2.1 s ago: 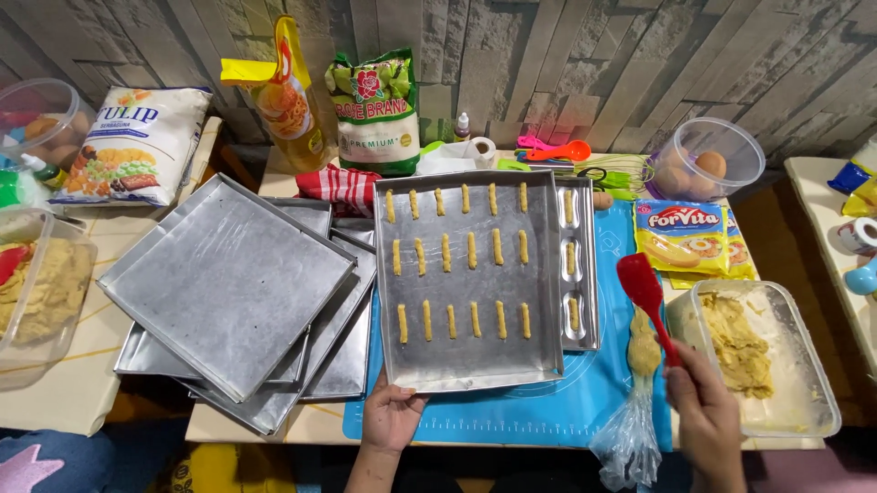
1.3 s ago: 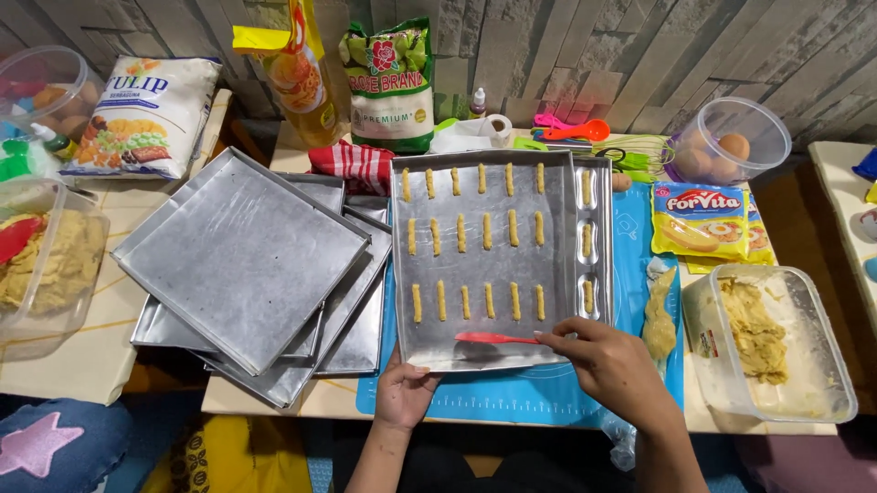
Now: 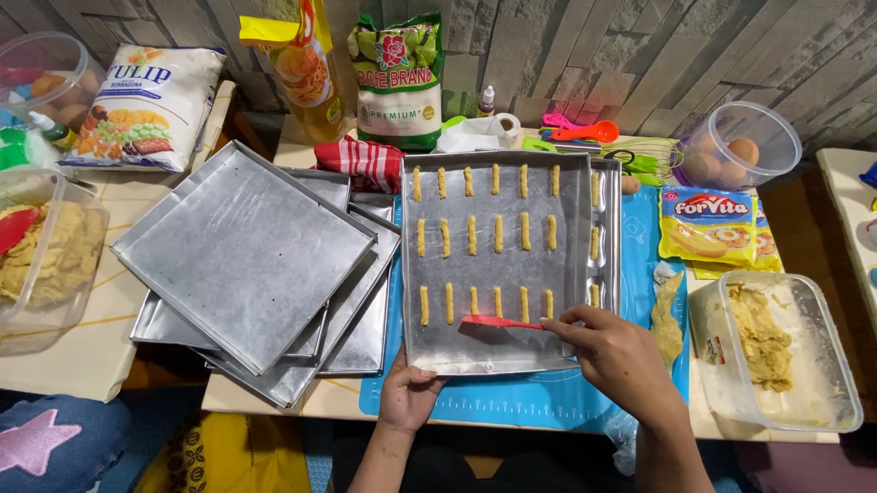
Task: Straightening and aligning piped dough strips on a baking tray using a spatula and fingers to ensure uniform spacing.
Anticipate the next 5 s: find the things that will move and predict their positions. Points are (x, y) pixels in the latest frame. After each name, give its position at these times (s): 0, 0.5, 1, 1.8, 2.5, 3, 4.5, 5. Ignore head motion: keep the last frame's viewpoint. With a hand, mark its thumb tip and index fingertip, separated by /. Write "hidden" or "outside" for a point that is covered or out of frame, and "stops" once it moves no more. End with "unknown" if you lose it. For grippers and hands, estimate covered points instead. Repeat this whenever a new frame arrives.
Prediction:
red silicone spatula: (528, 326) (534, 331) (531, 312) (513, 299) (527, 286) (539, 298) (523, 321) (533, 310)
right hand: (578, 341)/(543, 324) (597, 344)/(553, 329) (563, 319)/(557, 322) (537, 303)/(528, 292) (556, 291)/(547, 292) (576, 313)/(554, 292) (573, 337)/(535, 320) (560, 325)/(553, 323)

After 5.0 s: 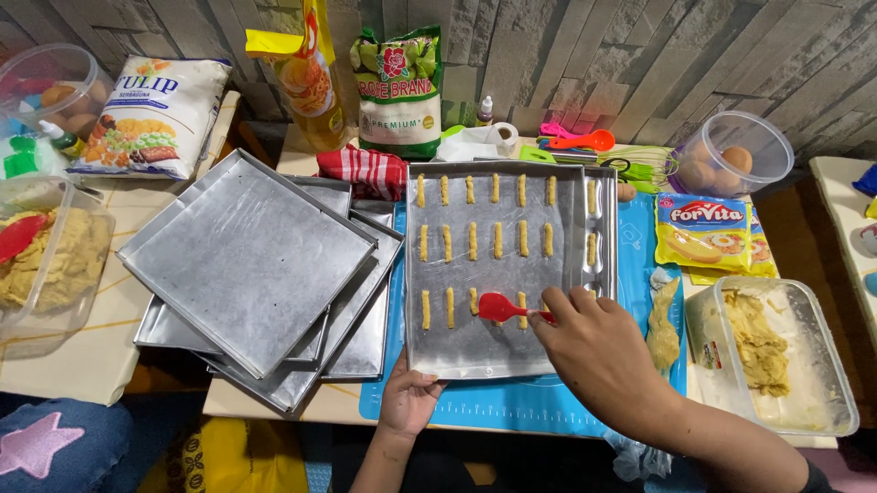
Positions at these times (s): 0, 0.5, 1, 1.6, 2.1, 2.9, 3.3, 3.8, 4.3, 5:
metal baking tray with dough strips: (495, 270) (495, 269) (479, 271) (473, 282) (481, 277) (480, 262) stops
red silicone spatula: (528, 314) (519, 312) (676, 377) (774, 370) (776, 381) stops
plastic piping bag of dough: (663, 345) (663, 345) (663, 345) (663, 345) (665, 356) (540, 381) (506, 372) (499, 371) stops
left hand: (431, 380)/(423, 333) (431, 380)/(423, 332) (409, 382)/(403, 332) (411, 389)/(398, 334) (420, 383)/(409, 331) (439, 373)/(418, 316) (439, 382)/(427, 325) stops
right hand: (554, 327)/(547, 325) (543, 325)/(537, 322) (718, 415)/(698, 379) (770, 392)/(762, 371) (650, 320)/(674, 334) (518, 352)/(514, 358) (490, 336)/(486, 341) (483, 329)/(478, 341) (481, 329)/(480, 346) (480, 331)/(481, 355)

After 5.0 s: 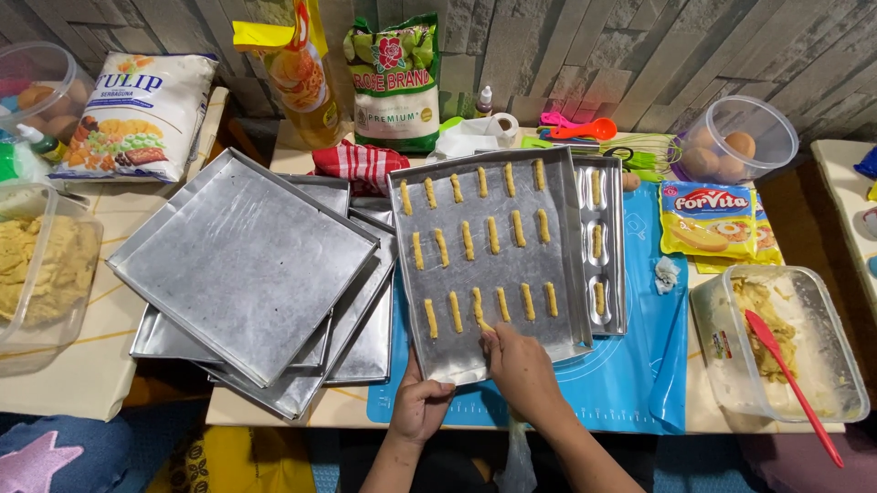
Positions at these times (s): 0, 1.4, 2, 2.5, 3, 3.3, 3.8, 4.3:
plastic piping bag of dough: (510, 377) (658, 399) (559, 366) (547, 367) (547, 368) (548, 370) (550, 372) (554, 374)
right hand: (488, 332)/(490, 356) (666, 341)/(637, 348) (532, 304)/(529, 329) (511, 299)/(521, 328) (510, 298)/(517, 330) (509, 296)/(519, 331) (509, 293)/(520, 327) (515, 302)/(513, 335)

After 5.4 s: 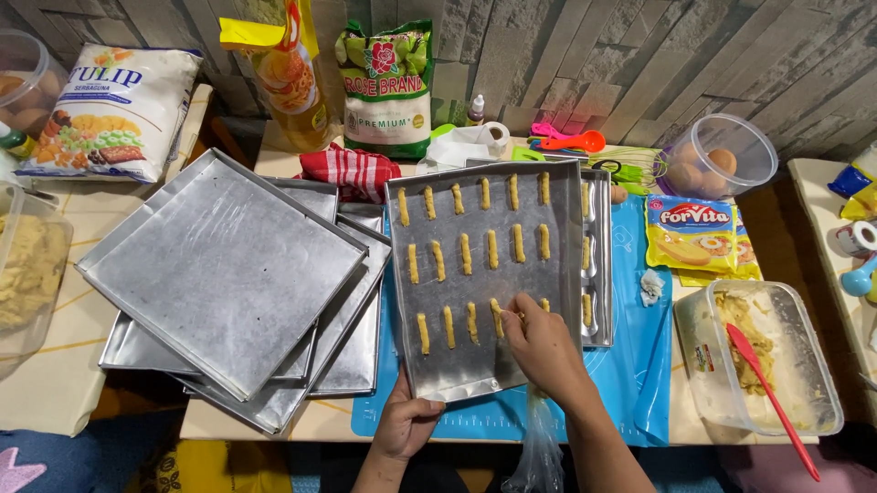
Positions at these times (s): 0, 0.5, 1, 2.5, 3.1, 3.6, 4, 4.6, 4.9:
metal baking tray with dough strips: (484, 279) (485, 280) (483, 280) (484, 279) (481, 279) (466, 275) (464, 274) (473, 278) (488, 283)
red silicone spatula: (765, 385) (765, 385) (765, 385) (765, 385) (765, 385) (765, 385) (765, 385) (814, 371) (622, 320)
plastic piping bag of dough: (536, 388) (537, 388) (534, 387) (542, 392) (657, 397) (663, 395) stops
left hand: (439, 407)/(426, 343) (439, 406)/(428, 344) (440, 405)/(427, 341) (438, 405)/(426, 342) (433, 403)/(423, 349) (424, 398)/(407, 344) (427, 398)/(407, 346) (430, 403)/(416, 347) (446, 401)/(427, 337)
right hand: (504, 313)/(510, 332) (507, 317)/(512, 330) (503, 313)/(500, 315) (514, 333)/(503, 316) (665, 327)/(651, 308) (665, 338)/(674, 313) (651, 328)/(672, 297) (844, 419)/(829, 387) (670, 366)/(644, 319)

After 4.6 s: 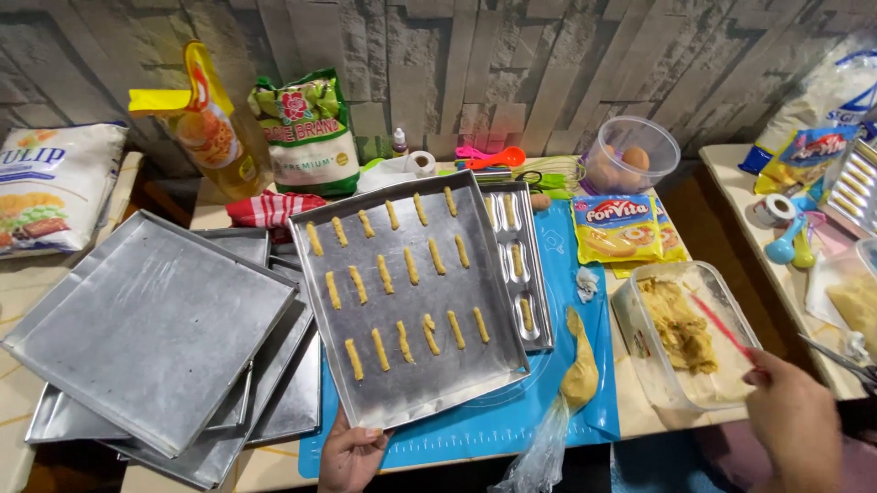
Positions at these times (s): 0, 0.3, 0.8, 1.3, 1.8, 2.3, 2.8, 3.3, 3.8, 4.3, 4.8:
red silicone spatula: (733, 340) (533, 317) (470, 362) (475, 347) (472, 347) (467, 343) (458, 330) (458, 337) (445, 342) stops
right hand: (763, 382)/(748, 353) (577, 353)/(547, 312) (507, 387)/(470, 352) (516, 371)/(474, 338) (512, 366)/(467, 337) (523, 357)/(467, 338) (510, 344)/(457, 326) (506, 347)/(456, 329) (476, 351)/(445, 335) (493, 348)/(459, 329) (474, 355)/(451, 333)

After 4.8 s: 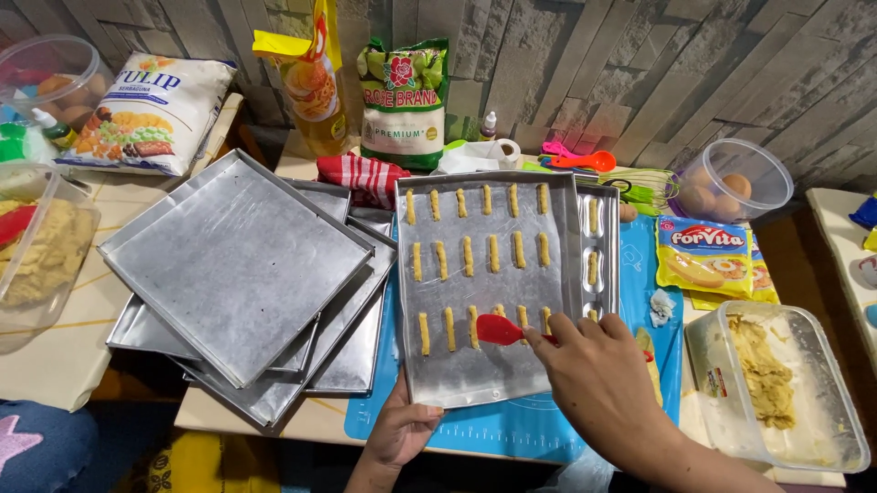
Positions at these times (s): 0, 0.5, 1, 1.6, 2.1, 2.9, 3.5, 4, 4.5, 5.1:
red silicone spatula: (526, 334) (534, 314) (537, 344) (521, 347) (527, 341) (529, 366) (642, 357) (636, 355) (682, 352) (514, 373)
right hand: (553, 355)/(532, 328) (574, 332)/(540, 306) (580, 361)/(544, 337) (544, 360)/(526, 336) (571, 362)/(534, 335) (562, 390)/(531, 350) (650, 381)/(649, 352) (643, 383)/(641, 349) (677, 378)/(692, 344) (535, 420)/(524, 369)

